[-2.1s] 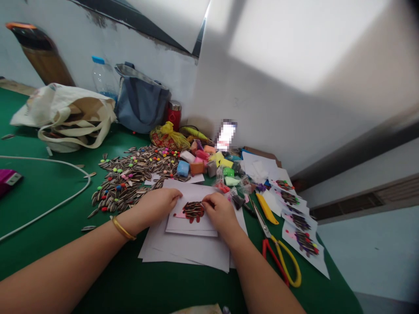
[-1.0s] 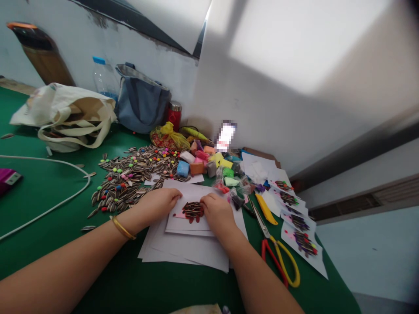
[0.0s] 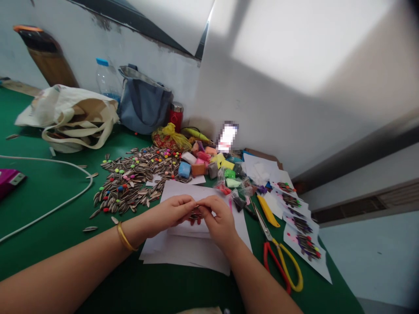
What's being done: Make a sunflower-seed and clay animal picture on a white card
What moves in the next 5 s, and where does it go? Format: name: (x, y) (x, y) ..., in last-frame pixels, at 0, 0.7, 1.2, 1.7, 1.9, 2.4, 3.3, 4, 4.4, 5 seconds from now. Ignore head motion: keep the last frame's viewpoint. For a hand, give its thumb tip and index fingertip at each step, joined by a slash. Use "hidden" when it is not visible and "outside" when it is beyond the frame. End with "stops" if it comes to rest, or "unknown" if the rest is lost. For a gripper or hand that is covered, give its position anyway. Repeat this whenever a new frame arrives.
striped sunflower seed: (197, 205) (206, 200) (206, 206) (204, 207) (203, 208) hidden hidden hidden hidden hidden
striped sunflower seed: hidden hidden hidden hidden hidden hidden (196, 206) (207, 211) (205, 211) (203, 210)
left hand: (201, 202)/(195, 215) (194, 197)/(198, 198) (179, 197)/(183, 197) (179, 197)/(183, 197) unknown
right hand: (202, 207)/(195, 206) (210, 201)/(206, 199) (210, 208)/(208, 209) (208, 207)/(206, 211) (207, 207)/(206, 211) (207, 207)/(205, 210) (200, 208)/(197, 212) (211, 211)/(210, 214) (209, 210)/(208, 213) (207, 210)/(208, 213)

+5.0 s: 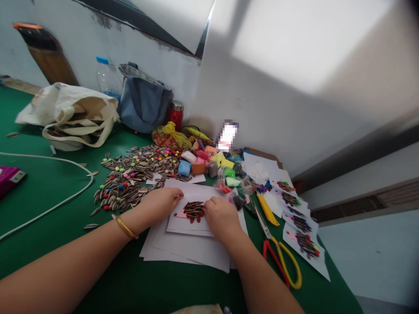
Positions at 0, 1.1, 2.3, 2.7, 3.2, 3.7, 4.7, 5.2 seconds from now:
small handful of sunflower seeds: hidden hidden (192, 211) (193, 211) hidden hidden (181, 202) (173, 194)
striped sunflower seed: hidden hidden (196, 206) (198, 204) (205, 208) (202, 208) hidden hidden
striped sunflower seed: hidden hidden hidden hidden hidden hidden (196, 202) (205, 201)
left hand: (181, 196)/(183, 198) (199, 198)/(195, 222) (199, 201)/(195, 208) (200, 207)/(198, 208) (183, 196)/(184, 197) (179, 199)/(181, 201) (180, 176)/(197, 188) (175, 174)/(187, 182)
right hand: (206, 208)/(208, 211) (184, 222)/(183, 222) (198, 209)/(195, 203) (203, 205)/(200, 210) (210, 208)/(207, 211) (205, 208)/(205, 211) (199, 208)/(195, 197) (212, 204)/(205, 202)

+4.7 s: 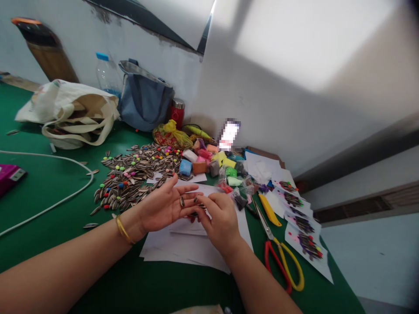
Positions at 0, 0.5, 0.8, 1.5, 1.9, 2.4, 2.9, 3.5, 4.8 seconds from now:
small handful of sunflower seeds: (182, 201) (174, 194) (171, 192) (171, 192) (172, 192) (187, 211) hidden hidden hidden
striped sunflower seed: (197, 201) (206, 201) (202, 213) (199, 213) (198, 213) hidden hidden hidden hidden
striped sunflower seed: hidden hidden hidden hidden hidden hidden (208, 202) (205, 211) (204, 210)
left hand: (181, 176)/(199, 187) (176, 173)/(188, 182) (174, 173)/(183, 181) (174, 174)/(183, 180) (174, 175)/(184, 181) (183, 178)/(205, 190) (191, 187)/(194, 189) (184, 226)/(199, 197) (182, 218)/(191, 202)
right hand: (200, 208)/(197, 197) (213, 204)/(207, 202) (208, 215)/(203, 216) (203, 214)/(200, 217) (203, 215)/(200, 217) (195, 214)/(187, 204) (214, 204)/(207, 202) (209, 213)/(205, 214) (208, 212)/(205, 214)

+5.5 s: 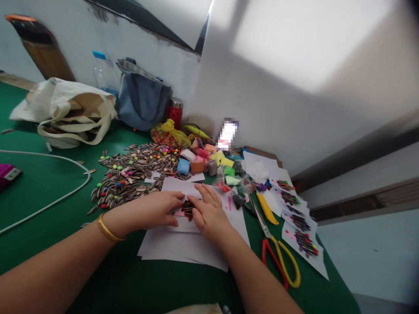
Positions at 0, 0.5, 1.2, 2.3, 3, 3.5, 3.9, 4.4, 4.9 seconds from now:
right hand: (195, 210)/(188, 197) (191, 211)/(184, 197) (193, 211)/(186, 198) (217, 197)/(208, 187) (208, 202)/(198, 195) (208, 203)/(197, 196) (206, 206)/(206, 207) (223, 191)/(217, 190) (228, 206)/(228, 207)

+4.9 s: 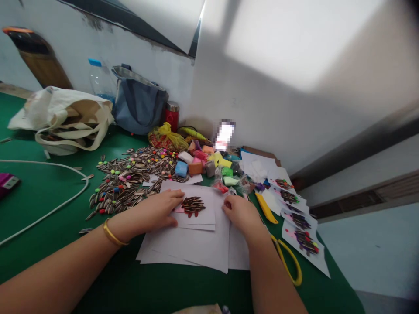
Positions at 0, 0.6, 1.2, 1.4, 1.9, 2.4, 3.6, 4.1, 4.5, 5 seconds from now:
small plastic bag of red clay: (221, 188) (221, 188) (221, 183) (200, 199) (201, 209) (197, 208) (200, 204) (218, 190) (214, 192) (213, 192)
left hand: (175, 221)/(186, 202) (176, 220)/(186, 201) (188, 206)/(191, 192) (190, 195)/(192, 196) (196, 209)/(192, 210) (193, 211)/(188, 208) (193, 204)/(196, 205) (187, 204)/(191, 190) (184, 198)/(186, 194) (184, 199)/(183, 199)
right hand: (227, 207)/(226, 208) (223, 206)/(225, 210) (223, 190)/(222, 185) (209, 202)/(204, 197) (194, 214)/(195, 211) (198, 211)/(194, 215) (200, 206)/(203, 201) (219, 194)/(216, 188) (219, 196)/(213, 185) (200, 180)/(201, 182)

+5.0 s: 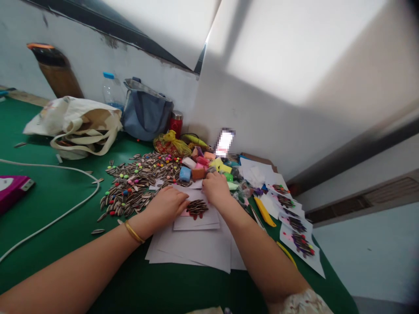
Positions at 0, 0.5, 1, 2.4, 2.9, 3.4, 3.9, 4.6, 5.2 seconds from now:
thin small stick: hidden hidden (204, 219) (199, 222) (201, 222) (200, 222) (205, 220) (205, 219) (222, 207)
left hand: (189, 202)/(188, 202) (186, 201)/(185, 205) (188, 231)/(199, 199) (189, 229)/(197, 200) stops
right hand: (203, 185)/(204, 186) (193, 181)/(192, 179) (208, 223)/(205, 221) (203, 228)/(200, 225) (205, 228)/(202, 227) (205, 228)/(202, 227) (210, 225)/(207, 225) (210, 224)/(207, 225) (224, 211)/(223, 203)

